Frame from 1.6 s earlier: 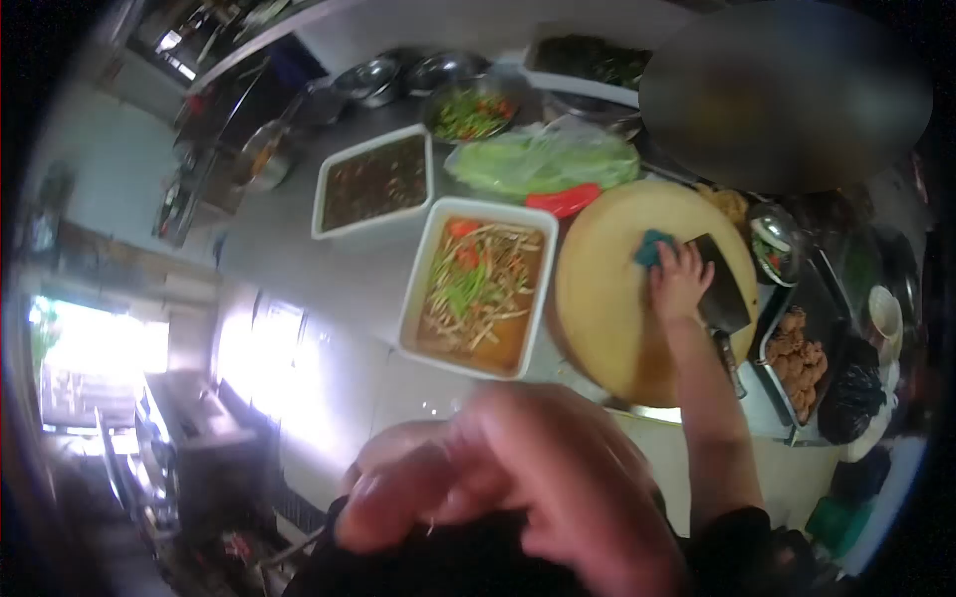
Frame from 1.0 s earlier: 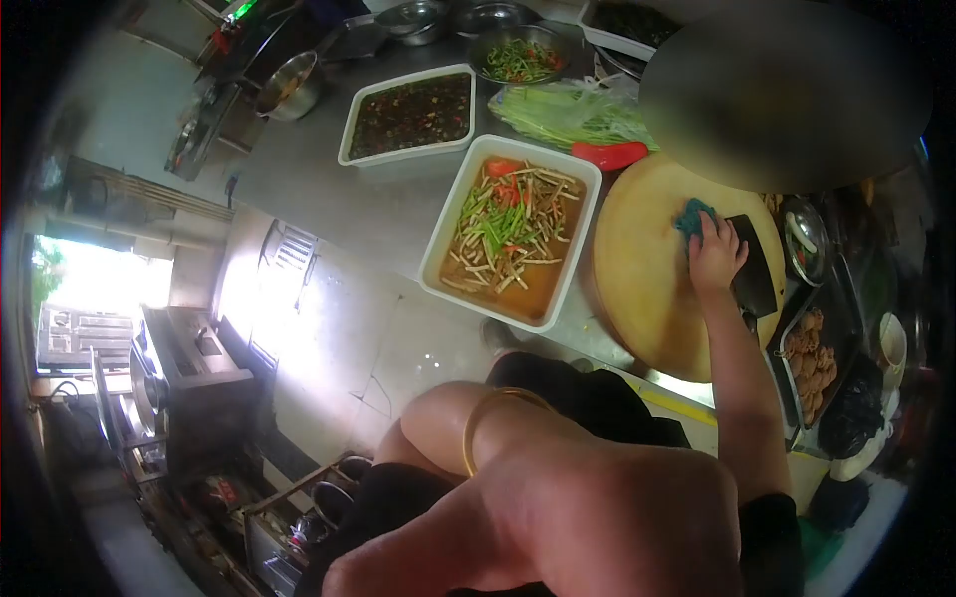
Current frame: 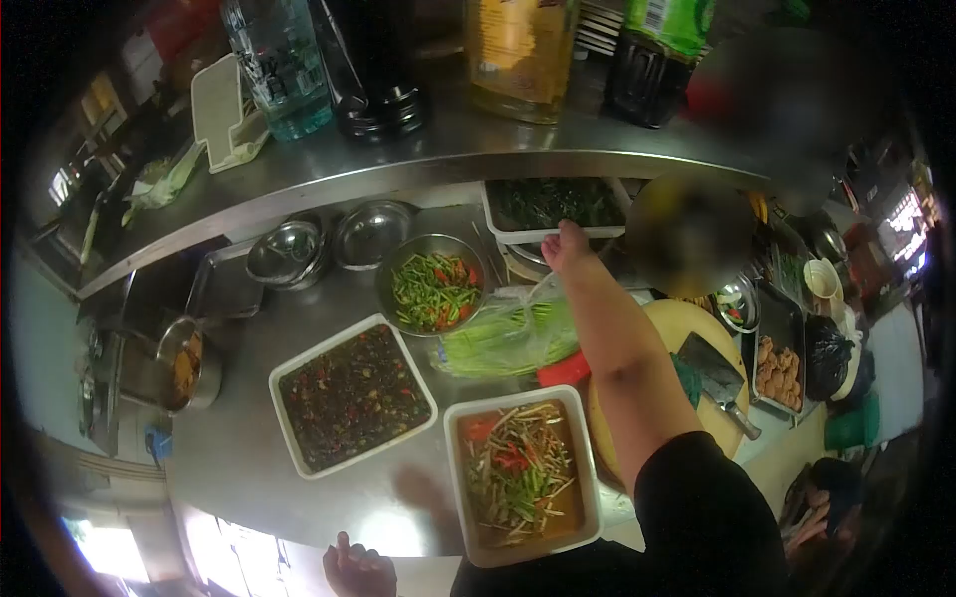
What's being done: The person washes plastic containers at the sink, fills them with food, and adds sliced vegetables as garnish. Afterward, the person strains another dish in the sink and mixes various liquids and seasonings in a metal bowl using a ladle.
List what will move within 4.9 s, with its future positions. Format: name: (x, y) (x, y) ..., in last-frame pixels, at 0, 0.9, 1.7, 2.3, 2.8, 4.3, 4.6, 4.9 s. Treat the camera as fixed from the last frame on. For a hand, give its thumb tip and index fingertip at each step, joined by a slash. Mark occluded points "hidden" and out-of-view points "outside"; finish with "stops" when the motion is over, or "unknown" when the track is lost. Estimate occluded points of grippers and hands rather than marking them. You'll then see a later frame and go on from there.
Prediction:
white container of leafy greens: (554, 206) (512, 468) (339, 515) (227, 446) (221, 424) (256, 351) stops
white container of vegetable strips and tomato in broth: (521, 473) hidden (533, 396) (539, 410) (440, 373) (255, 379) (256, 379) (247, 384)
left hand: (328, 548)/(342, 537) (453, 541)/(452, 516) outside/(305, 585) (186, 517)/(195, 515) (179, 459)/(187, 459) (193, 361)/(194, 362) (176, 355)/(178, 354) (123, 338)/(121, 328)
right hand: (562, 219)/(557, 227) (590, 478)/(593, 485) (598, 424)/(598, 415) (601, 455)/(594, 444) (539, 420)/(535, 396) (272, 423)/(280, 406) (272, 422)/(281, 401) (263, 413)/(279, 398)

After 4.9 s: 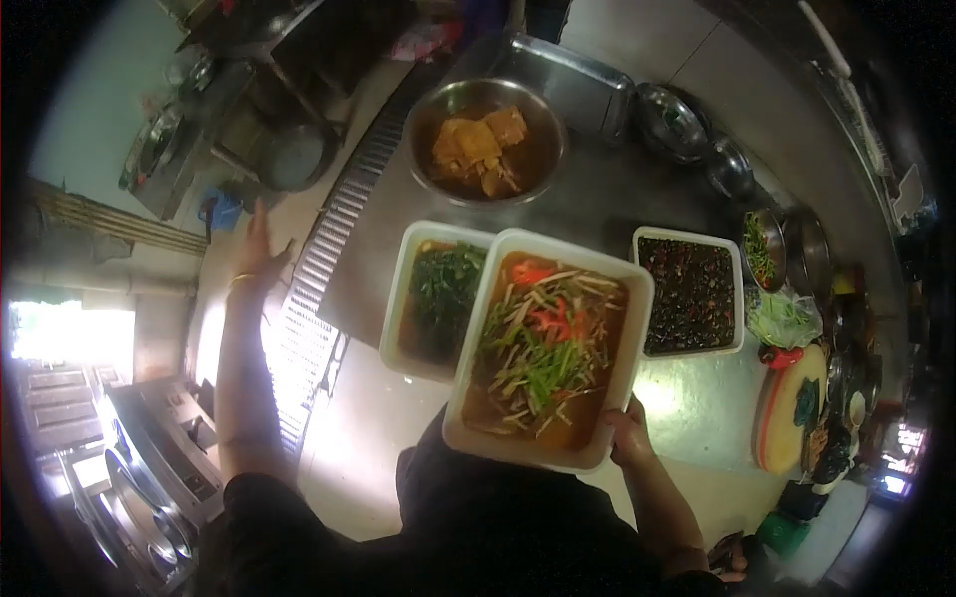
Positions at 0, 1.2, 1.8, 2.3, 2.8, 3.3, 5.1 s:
white container of vegetable strips and tomato in broth: (548, 351) (488, 306) (485, 300) (491, 306) stops
left hand: (290, 241)/(281, 221) (415, 218)/(416, 206) (427, 161)/(418, 156) (380, 292)/(391, 282) (555, 353)/(541, 311) (735, 431)/(725, 400) (264, 432)/(264, 421)
right hand: (608, 416)/(604, 386) (546, 364)/(546, 344) (536, 356)/(551, 337) (553, 371)/(554, 358) (655, 400)/(649, 393) (749, 443)/(744, 437) (403, 517)/(398, 504)

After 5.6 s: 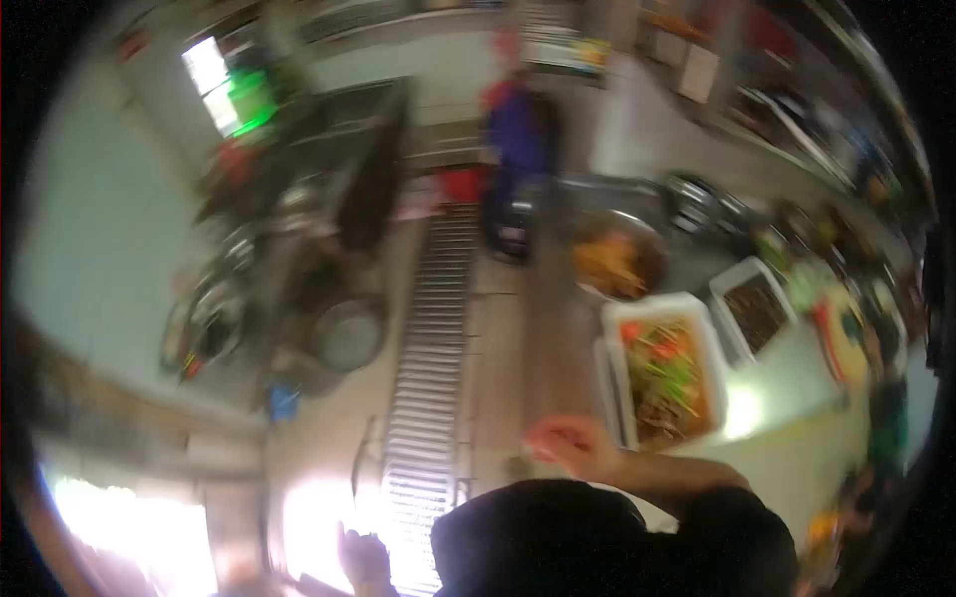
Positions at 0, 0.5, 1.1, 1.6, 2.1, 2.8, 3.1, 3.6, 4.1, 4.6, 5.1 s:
white plastic container for dark seaweed dish: (751, 309) (751, 309) (751, 309) (750, 310) (770, 295) (560, 275) (401, 233) (323, 191) (253, 203) (262, 194) (274, 181)
metal strainer with handle: (303, 197) (303, 197) (303, 197) (303, 197) (303, 197) (303, 197) (303, 197) (303, 197) (303, 197) (295, 192) (291, 168)
left hand: (352, 536)/(354, 531) (342, 414)/(347, 413) (512, 430)/(521, 433) (547, 454)/(557, 449) (518, 419)/(532, 420) (314, 330)/(315, 310) (328, 255)/(332, 241) (315, 221)/(322, 222) (256, 230)/(257, 244) (273, 211)/(269, 227) (289, 196)/(282, 209)
right hand: (542, 438)/(532, 445) (555, 389)/(555, 378) (774, 351)/(769, 355) (760, 341)/(760, 342) (790, 335)/(784, 331) (605, 326)/(603, 323) (457, 262)/(458, 264) (359, 193)/(362, 194) (322, 205)/(329, 197) (325, 207)/(329, 211) (347, 148)/(345, 151)

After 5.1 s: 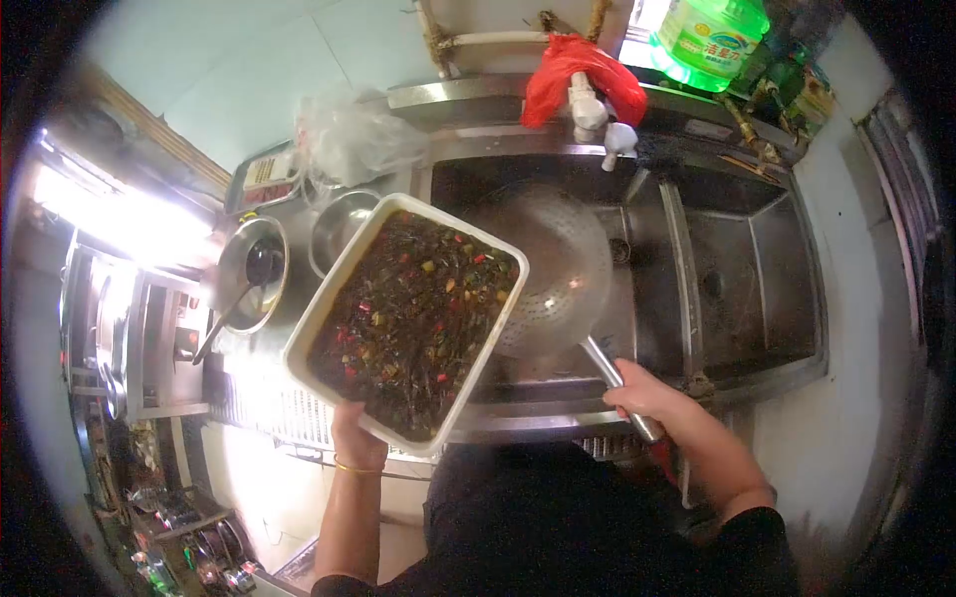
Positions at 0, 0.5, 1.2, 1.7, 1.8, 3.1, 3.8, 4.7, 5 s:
white plastic container for dark seaweed dish: (406, 321) (427, 293) (513, 217) (506, 246) (478, 233) (359, 240) (364, 267) (516, 255) (518, 221)
metal strainer with handle: (538, 270) (538, 270) (543, 276) (557, 278) (558, 270) (525, 257) (607, 259) (700, 255) (700, 255)
left hand: (353, 403)/(355, 370) (381, 345)/(368, 305) (413, 292)/(375, 251) (366, 290)/(334, 277) (343, 283)/(308, 274) (294, 317)/(316, 294) (295, 336)/(318, 309) (442, 323)/(448, 302) (452, 262)/(464, 250)
right hand: (599, 396)/(601, 382) (622, 395)/(619, 379) (618, 394)/(616, 379) (613, 406)/(609, 391) (609, 406)/(606, 392) (556, 399)/(562, 391) (621, 422)/(620, 406) (726, 318)/(729, 318) (592, 118)/(603, 107)

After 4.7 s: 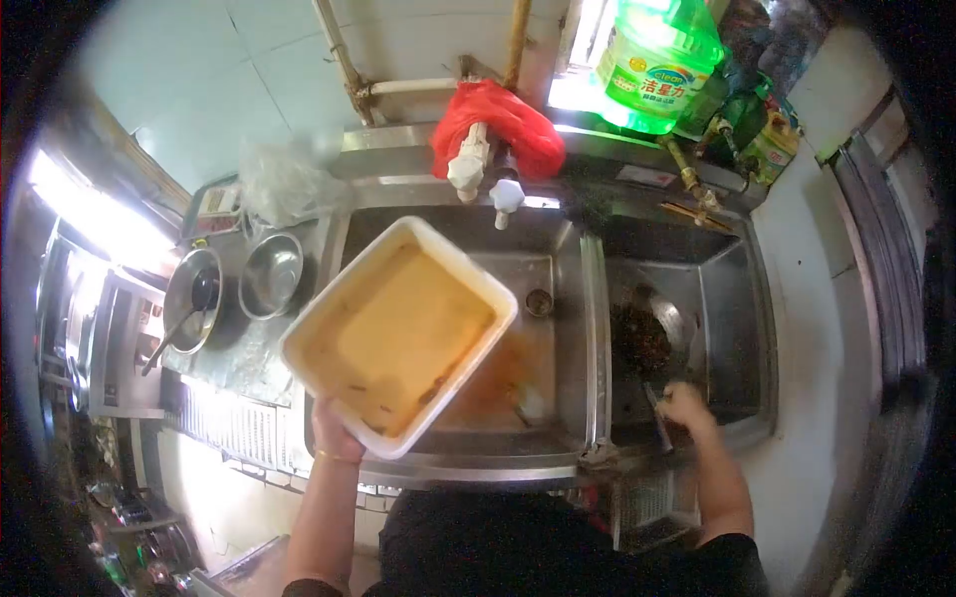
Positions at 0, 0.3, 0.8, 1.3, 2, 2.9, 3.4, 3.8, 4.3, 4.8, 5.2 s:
white plastic container for dark seaweed dish: (399, 334) (423, 295) (465, 280) (474, 269) (427, 261) (398, 264) (390, 274) (389, 247) (416, 248) (438, 270) (426, 277)
small brownish scrubbing rag: (599, 455) (599, 455) (599, 455) (599, 455) (401, 320) (469, 294) (472, 292) (462, 308) (449, 331) (435, 355) (493, 299)
left hand: (334, 388)/(349, 365) (356, 327)/(374, 313) (395, 286)/(420, 281) (408, 277)/(429, 274) (392, 285)/(385, 262) (354, 285)/(353, 262) (333, 281)/(348, 269) (401, 310)/(405, 301) (356, 298)/(377, 289) (403, 339)/(414, 326) (375, 320)/(384, 304)
right hand: (658, 391)/(663, 390) (484, 194)/(500, 180) (457, 210)/(459, 187) (530, 341)/(515, 319) (406, 332)/(406, 316) (462, 295)/(464, 283) (475, 302)/(470, 299) (425, 341)/(423, 335) (461, 328)/(459, 324) (450, 349)/(443, 348) (490, 303)/(484, 285)

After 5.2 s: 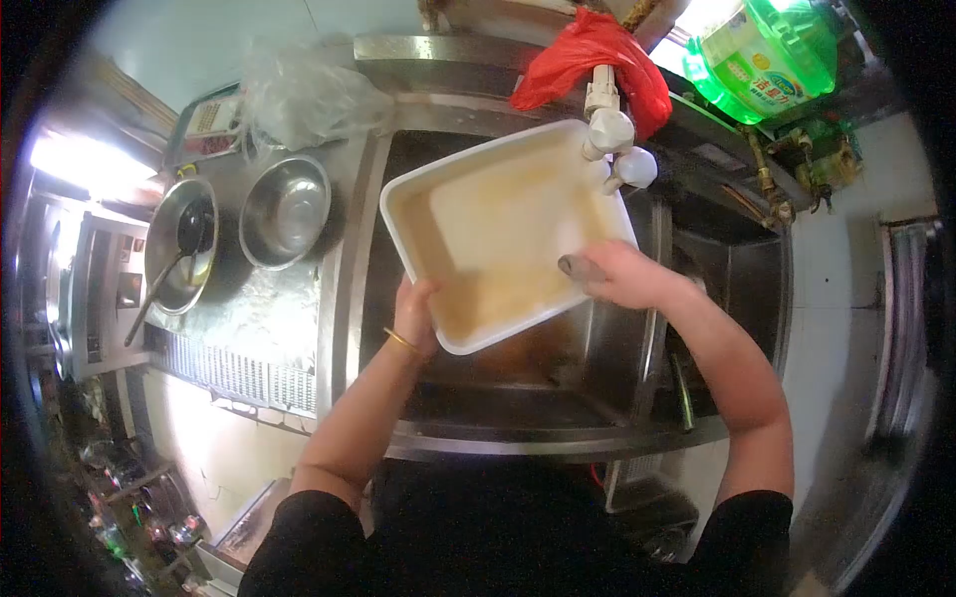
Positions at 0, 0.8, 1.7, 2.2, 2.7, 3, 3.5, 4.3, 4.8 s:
white plastic container for dark seaweed dish: (505, 234) (493, 251) (496, 230) (466, 231) (479, 208) (484, 236) (478, 228) (482, 219) (494, 233)
small brownish scrubbing rag: (577, 269) hidden (451, 246) (448, 262) (444, 279) (467, 293) (446, 334) hidden hidden
left hand: (438, 284)/(443, 260) (432, 299)/(433, 271) (421, 273)/(431, 250) (407, 270)/(400, 230) (428, 258)/(414, 225) (428, 269)/(414, 230) (428, 278)/(414, 243) (495, 323)/(476, 296) (420, 289)/(443, 272)
right hand: (581, 277)/(573, 254) (521, 221)/(526, 198) (447, 261)/(441, 247) (526, 271)/(531, 268) (435, 273)/(430, 260) (474, 301)/(471, 292) (442, 354)/(439, 338) (506, 345)/(506, 343) (544, 337)/(543, 335)

